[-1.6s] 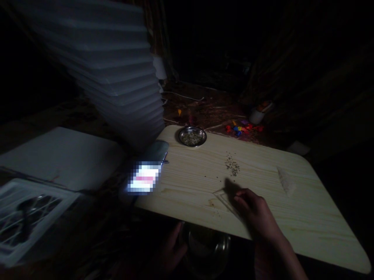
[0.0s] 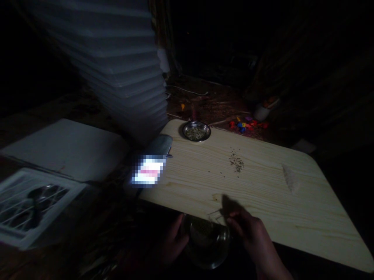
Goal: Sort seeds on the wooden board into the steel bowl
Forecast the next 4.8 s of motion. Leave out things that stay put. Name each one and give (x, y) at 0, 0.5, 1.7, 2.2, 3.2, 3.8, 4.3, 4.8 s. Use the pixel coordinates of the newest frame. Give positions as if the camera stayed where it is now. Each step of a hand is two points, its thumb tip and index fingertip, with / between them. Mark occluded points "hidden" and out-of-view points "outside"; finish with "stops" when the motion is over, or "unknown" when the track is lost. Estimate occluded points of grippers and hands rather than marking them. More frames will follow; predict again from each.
clear plastic set square: (219, 219) (227, 207) (218, 206) (225, 207) (201, 212) (216, 196) (214, 181) (243, 189)
large steel bowl: (207, 242) (207, 242) (202, 240) (202, 240) (196, 239) (199, 240) hidden hidden
left hand: (184, 234)/(181, 216) (185, 233)/(182, 214) (179, 233)/(177, 214) (179, 233)/(175, 215) (173, 235)/(173, 215) (185, 227)/(184, 219) unknown
right hand: (231, 221)/(229, 217) (239, 208)/(238, 207) (231, 210)/(229, 207) (239, 210)/(237, 207) (213, 210)/(211, 209) (225, 198)/(226, 201) (220, 180)/(220, 181) (248, 186)/(250, 189)

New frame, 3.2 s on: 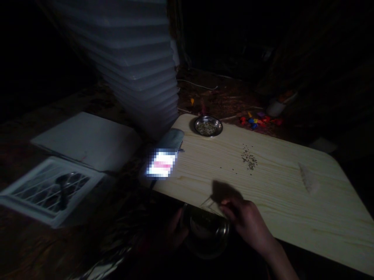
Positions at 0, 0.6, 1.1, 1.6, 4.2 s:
clear plastic set square: (213, 207) (229, 193) (226, 177) (256, 187) (263, 189)
large steel bowl: (207, 233) (209, 234) hidden hidden (224, 233)
left hand: (185, 227)/(184, 208) (196, 220)/(194, 212) unknown
right hand: (225, 206)/(222, 205) (238, 194)/(238, 198) (232, 177)/(232, 178) (262, 185)/(263, 188) (276, 188)/(272, 189)

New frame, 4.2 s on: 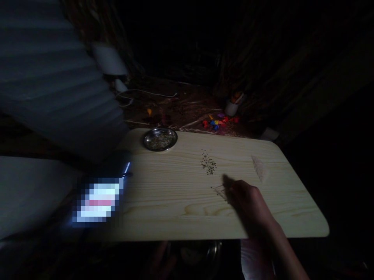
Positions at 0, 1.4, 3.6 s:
clear plastic set square: (223, 194) (210, 216) (253, 191)
large steel bowl: (194, 256) (196, 262) (169, 260)
left hand: (174, 249)/(173, 243) (172, 259)/(169, 239) (146, 251)/(145, 249)
right hand: (233, 189)/(231, 190) (220, 211)/(220, 213) (253, 182)/(253, 180)

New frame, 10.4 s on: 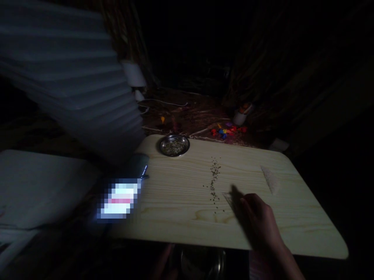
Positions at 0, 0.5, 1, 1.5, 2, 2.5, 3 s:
clear plastic set square: (230, 202) (228, 214) (221, 212) (217, 204) (201, 225) (196, 227) (216, 202)
large steel bowl: hidden (200, 264) (198, 266) (197, 265) (193, 265) (186, 270) (193, 263)
scattered pile of small seeds: (214, 183) (214, 183) (214, 184) (213, 183) (213, 180) (213, 180) (213, 174)
right hand: (243, 202)/(242, 203) (239, 217)/(236, 214) (233, 214)/(230, 212) (223, 203)/(221, 203) (209, 216)/(206, 217) (212, 228)/(211, 227) (221, 200)/(219, 197)

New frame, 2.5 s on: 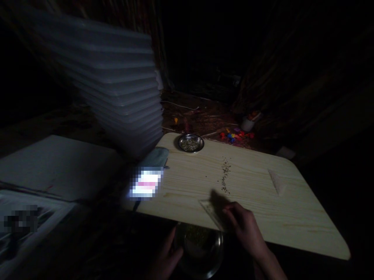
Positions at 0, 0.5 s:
clear plastic set square: (211, 211) (227, 194)
right hand: (226, 212)/(223, 213) (233, 192)/(230, 190)

